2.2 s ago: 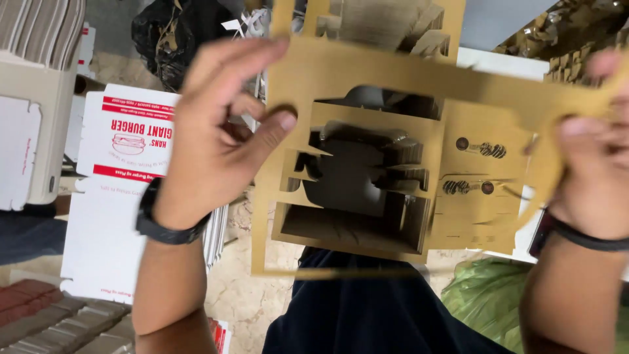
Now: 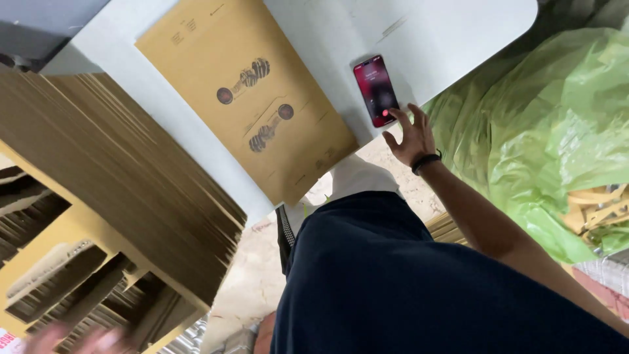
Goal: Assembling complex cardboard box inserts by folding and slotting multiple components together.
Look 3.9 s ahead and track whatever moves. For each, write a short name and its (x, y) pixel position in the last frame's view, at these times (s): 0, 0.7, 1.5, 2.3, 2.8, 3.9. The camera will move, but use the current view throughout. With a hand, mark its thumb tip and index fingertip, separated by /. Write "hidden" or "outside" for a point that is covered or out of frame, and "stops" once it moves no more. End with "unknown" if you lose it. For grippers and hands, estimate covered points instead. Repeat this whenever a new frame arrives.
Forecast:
printed brown die-cut box blank: (280, 143) (280, 143) (283, 135) outside hidden hidden
left hand: (198, 269)/(186, 260) (294, 195)/(268, 203) (282, 185)/(279, 172) (280, 183)/(250, 180) (273, 186)/(259, 184) (273, 187)/(263, 187)
right hand: (385, 135)/(391, 112) (376, 107)/(375, 81) (338, 125)/(340, 81) outside unknown

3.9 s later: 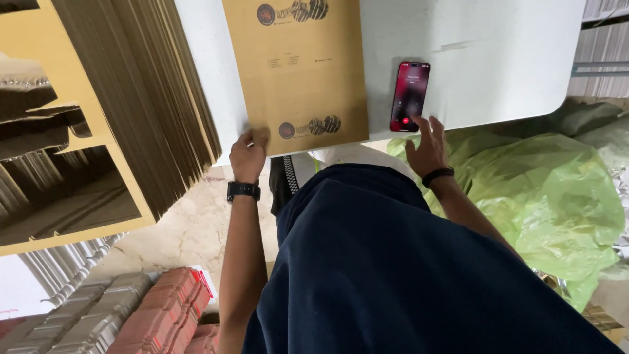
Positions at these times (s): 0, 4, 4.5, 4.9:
left hand: (263, 136)/(251, 131) (252, 134)/(253, 143) (250, 144)/(240, 140) (252, 141)/(238, 138)

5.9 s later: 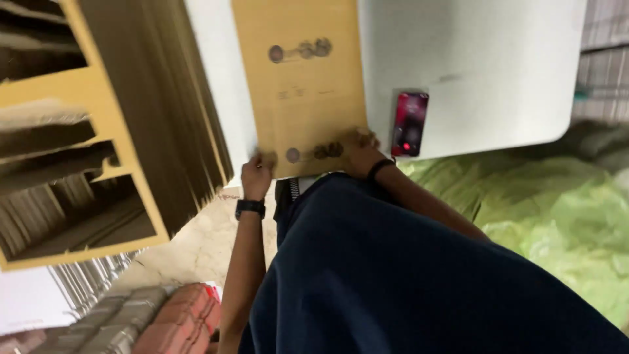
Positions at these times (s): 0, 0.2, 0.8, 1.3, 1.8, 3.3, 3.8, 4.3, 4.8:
black smartphone: (410, 124) (410, 124) (410, 124) (410, 124) (410, 124) (410, 124) (410, 124) (410, 118) (402, 113)
left hand: (272, 157)/(263, 154) (271, 159)/(259, 153) (268, 158)/(259, 153) (268, 160)/(258, 153) (267, 160)/(257, 153) (270, 156)/(258, 147) (271, 156)/(259, 148) (268, 163)/(251, 150) (324, 141)/(328, 129)
right hand: (333, 158)/(348, 130) (341, 159)/(357, 129) (403, 145)/(414, 133) (408, 152)/(426, 137) (411, 144)/(428, 136) (417, 129)/(430, 119) (422, 123)/(430, 121) (385, 137)/(431, 117) (381, 146)/(417, 112)

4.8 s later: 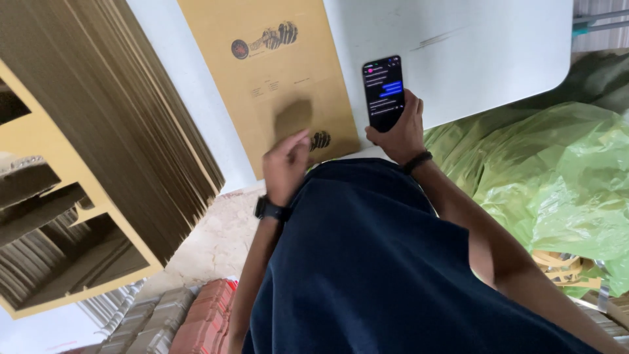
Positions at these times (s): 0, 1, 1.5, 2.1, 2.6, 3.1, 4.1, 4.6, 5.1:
black smartphone: (384, 93) (340, 134) (335, 137) stops
left hand: (304, 140)/(307, 127) (301, 161)/(309, 136) (296, 169)/(309, 139) (293, 173)/(305, 138) (299, 190)/(270, 128) (320, 205)/(264, 127) (319, 210)/(266, 130) stops
right hand: (367, 133)/(400, 91) (366, 150)/(361, 119) (352, 177)/(326, 139) (351, 189)/(323, 139) (358, 203)/(328, 140) (362, 207)/(333, 138) (346, 199)/(333, 138) (344, 213)/(331, 139) (351, 193)/(333, 139)

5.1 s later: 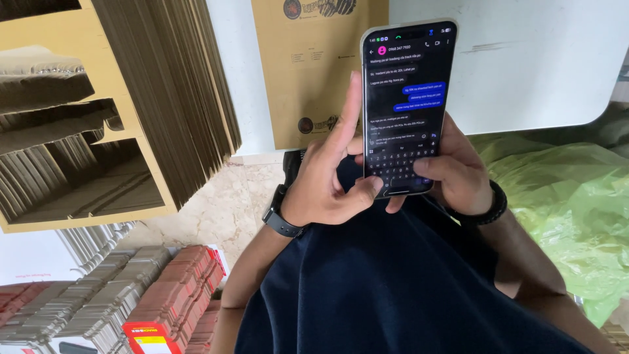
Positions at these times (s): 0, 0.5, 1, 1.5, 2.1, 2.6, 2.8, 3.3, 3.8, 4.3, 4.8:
left hand: (376, 177)/(347, 79) (376, 175)/(345, 78) (387, 169)/(347, 77) (381, 172)/(349, 76) (378, 176)/(352, 79) (374, 175)/(347, 76) (375, 175)/(348, 75) (401, 188)/(343, 75) (371, 176)/(346, 76) (381, 174)/(347, 77) (375, 173)/(346, 77)
right hand: (415, 166)/(405, 108) (411, 183)/(403, 110) (417, 185)/(407, 110) (395, 180)/(407, 117) (427, 160)/(404, 110) (418, 177)/(400, 113) (415, 183)/(403, 112) (408, 195)/(404, 111) (412, 179)/(402, 110) (408, 169)/(402, 116) (391, 189)/(399, 122)

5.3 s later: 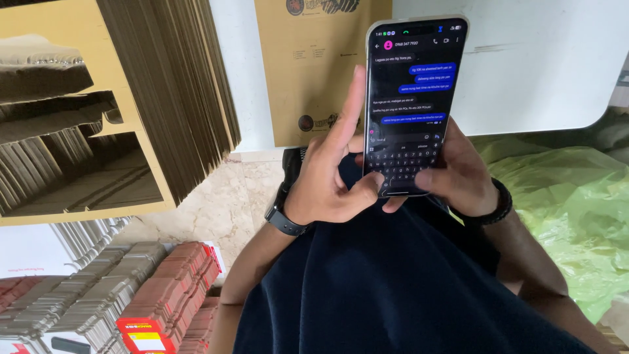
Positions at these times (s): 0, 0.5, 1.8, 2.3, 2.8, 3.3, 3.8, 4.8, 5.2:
right hand: (412, 177)/(402, 117) (415, 178)/(404, 110) (417, 177)/(403, 116) (424, 169)/(405, 112) (402, 183)/(401, 118) (412, 174)/(395, 116) (418, 179)/(404, 110) stops

